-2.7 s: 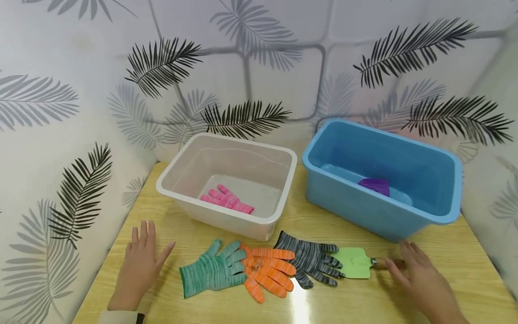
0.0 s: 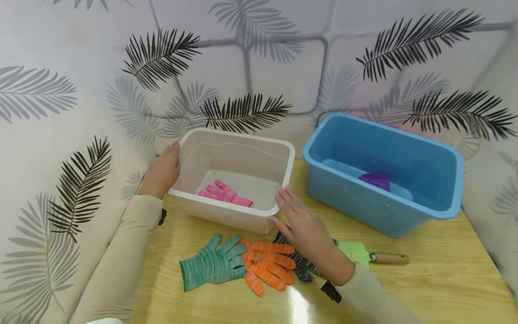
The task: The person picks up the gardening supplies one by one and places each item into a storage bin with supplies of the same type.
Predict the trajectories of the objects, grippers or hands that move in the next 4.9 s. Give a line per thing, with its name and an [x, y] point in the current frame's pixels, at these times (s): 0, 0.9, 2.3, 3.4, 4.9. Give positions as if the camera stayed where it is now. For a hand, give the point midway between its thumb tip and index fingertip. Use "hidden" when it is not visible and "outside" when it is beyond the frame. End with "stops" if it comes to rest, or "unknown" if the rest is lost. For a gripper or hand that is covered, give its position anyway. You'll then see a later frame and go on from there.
white plastic bin: [230, 178] [225, 182] stops
left hand: [186, 151] [178, 159] [174, 168] [241, 166] [355, 182]
right hand: [273, 204] [278, 202] [282, 204] [357, 171] [440, 171]

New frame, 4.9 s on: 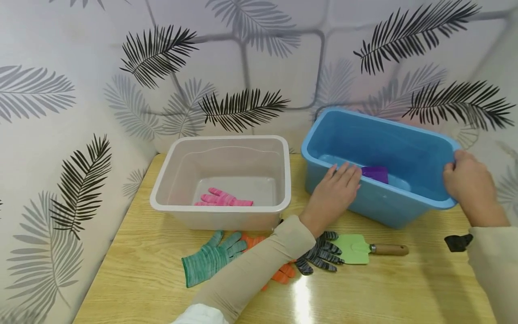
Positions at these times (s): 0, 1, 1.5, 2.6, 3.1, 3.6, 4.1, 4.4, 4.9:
blue plastic bin: [380, 167] [377, 169] [375, 172] [371, 175] stops
left hand: [353, 176] [358, 193] [362, 201] [361, 208] [359, 209] [359, 210] [356, 206] [307, 181] [194, 145]
right hand: [438, 164] [429, 146] [421, 145] [413, 146] [413, 147] [413, 148] [417, 146] [415, 144] [338, 197]

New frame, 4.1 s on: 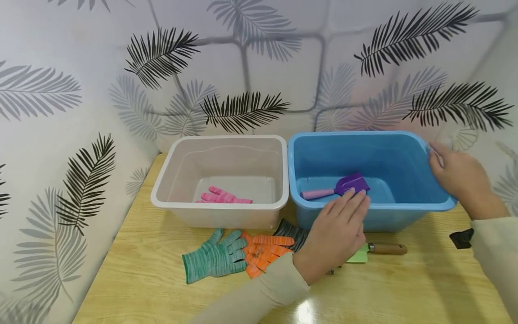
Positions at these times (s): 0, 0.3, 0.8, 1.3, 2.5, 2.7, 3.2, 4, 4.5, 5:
green glove: [214, 257] [214, 257] [214, 257] [214, 257] [211, 255] [211, 255] [212, 255] [210, 260] [223, 257] [236, 249]
left hand: [355, 208] [307, 182] [195, 146] [180, 152] [178, 157] stops
right hand: [417, 148] [415, 147] [338, 198] [272, 240] [222, 260] [221, 258] [225, 258] [220, 253] [227, 245] [241, 232]

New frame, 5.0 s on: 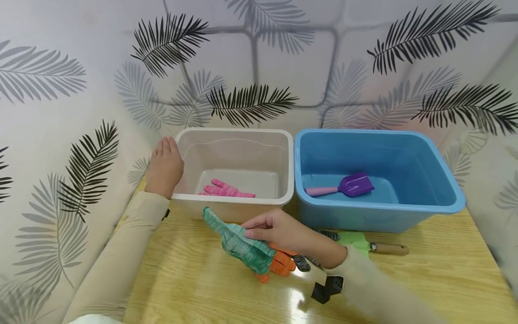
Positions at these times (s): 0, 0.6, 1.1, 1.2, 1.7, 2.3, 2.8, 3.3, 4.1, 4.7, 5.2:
green glove: [241, 244] [257, 200] [256, 155] [253, 147] [235, 139] [226, 143] [224, 153] [230, 162] [229, 165] [224, 187] [224, 187]
right hand: [245, 227] [262, 185] [260, 144] [255, 138] [237, 131] [228, 138] [228, 149] [230, 153] [230, 155] stops

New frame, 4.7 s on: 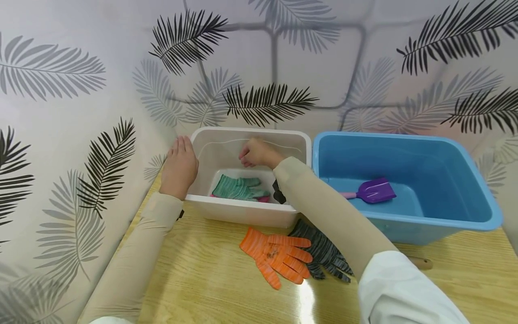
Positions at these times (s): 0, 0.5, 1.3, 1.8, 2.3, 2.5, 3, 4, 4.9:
right hand: [245, 160] [243, 158] [243, 143] [254, 163] [272, 227] [283, 232] [295, 236] [294, 238] [291, 245]

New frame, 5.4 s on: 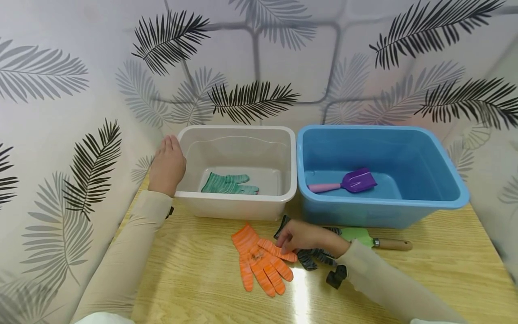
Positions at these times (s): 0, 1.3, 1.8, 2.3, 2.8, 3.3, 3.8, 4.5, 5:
orange glove: [261, 257] [259, 255] [265, 255] [267, 248] [269, 236] [259, 208] [249, 168] [246, 163] [236, 165]
right hand: [280, 242] [272, 240] [268, 240] [270, 228] [267, 206] [259, 177] [249, 145] [247, 144] [241, 148]

